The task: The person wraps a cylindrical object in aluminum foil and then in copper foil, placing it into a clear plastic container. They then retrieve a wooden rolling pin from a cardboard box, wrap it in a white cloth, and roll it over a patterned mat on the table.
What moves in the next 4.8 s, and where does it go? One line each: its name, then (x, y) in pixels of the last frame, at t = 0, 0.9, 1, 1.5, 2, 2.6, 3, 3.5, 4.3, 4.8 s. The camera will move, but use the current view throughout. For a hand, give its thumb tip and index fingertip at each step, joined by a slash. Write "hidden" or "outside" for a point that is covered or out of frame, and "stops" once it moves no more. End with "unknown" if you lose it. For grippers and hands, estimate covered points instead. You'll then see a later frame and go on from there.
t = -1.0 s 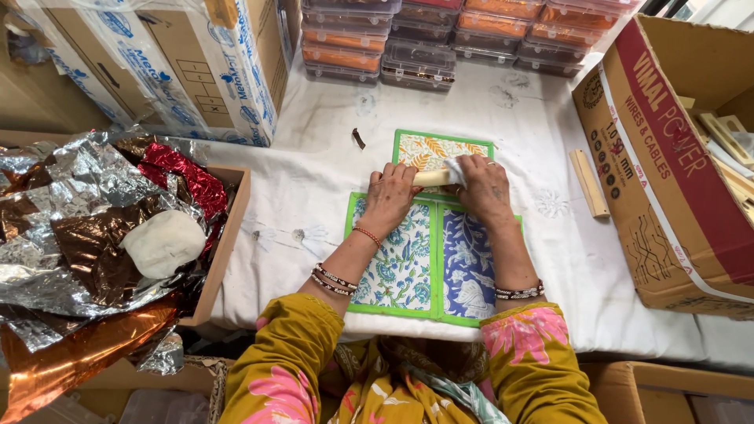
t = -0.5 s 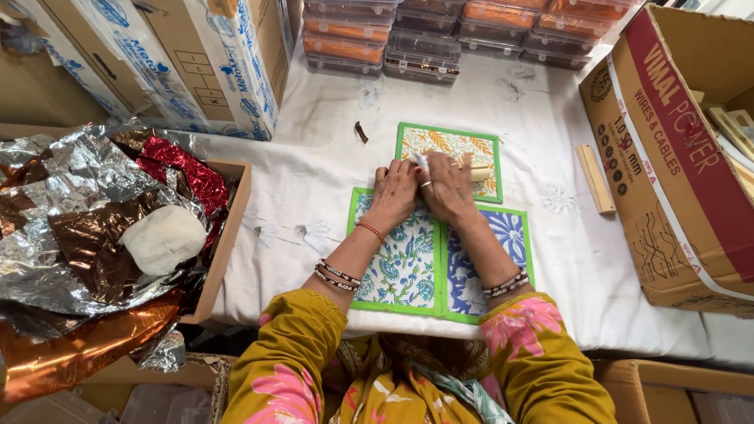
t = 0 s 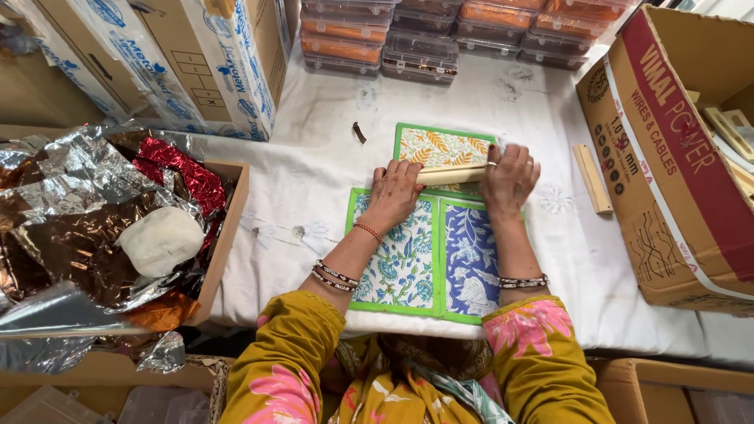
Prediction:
pale wooden stick: (448, 175) (445, 148) (452, 149) (436, 157) (442, 174) (451, 175) (444, 172) (465, 147) (434, 173) (447, 176)
small white cloth: (496, 157) (499, 160) (483, 167) (448, 164) (464, 162) (422, 169) (476, 171) (454, 164) (446, 171) (489, 152)
left hand: (422, 187)/(420, 167) (421, 166)/(415, 150) (428, 168)/(422, 158) (421, 172)/(409, 125) (417, 182)/(419, 163) (415, 181)/(415, 171) (417, 183)/(418, 164) (439, 180)/(430, 164) (419, 179)/(422, 162) (421, 181)/(420, 163)
right hand: (489, 147)/(500, 154) (514, 144)/(507, 153) (511, 145)/(490, 145) (437, 167)/(456, 147) (451, 165)/(462, 159) (416, 172)/(423, 156) (485, 152)/(499, 161) (460, 152)/(446, 152) (436, 183)/(448, 161) (484, 142)/(497, 141)

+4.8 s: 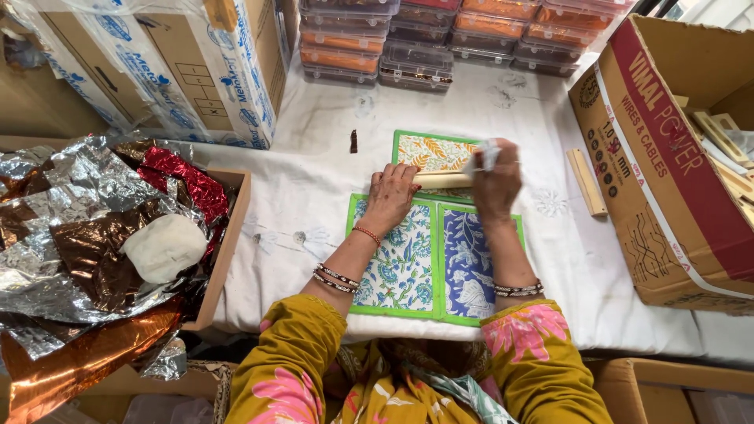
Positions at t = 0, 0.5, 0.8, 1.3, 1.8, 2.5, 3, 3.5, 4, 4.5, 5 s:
pale wooden stick: (443, 180) (439, 178) (439, 158) (463, 154) (425, 181) (438, 177) (438, 179) (445, 158) (454, 154) (415, 170) (436, 179)
small white cloth: (484, 157) (462, 168) (503, 158) (453, 171) (433, 181) (469, 158) (459, 169) (464, 172) (454, 171) (439, 178) (479, 167)
left hand: (418, 185)/(417, 168) (417, 185)/(415, 168) (414, 173)/(410, 159) (430, 184)/(428, 161) (422, 183)/(421, 170) (414, 189)/(412, 170) (414, 189)/(413, 170) (425, 178)/(423, 168) (422, 174)/(421, 157) (413, 163)/(398, 146) (421, 192)/(417, 170)
right hand: (479, 147)/(492, 146) (461, 161)/(475, 160) (510, 145)/(506, 156) (441, 166)/(453, 152) (438, 192)/(436, 165) (466, 159)/(475, 153) (457, 166)/(470, 159) (477, 152)/(458, 151) (434, 170)/(447, 157) (429, 193)/(437, 172) (459, 181)/(466, 163)

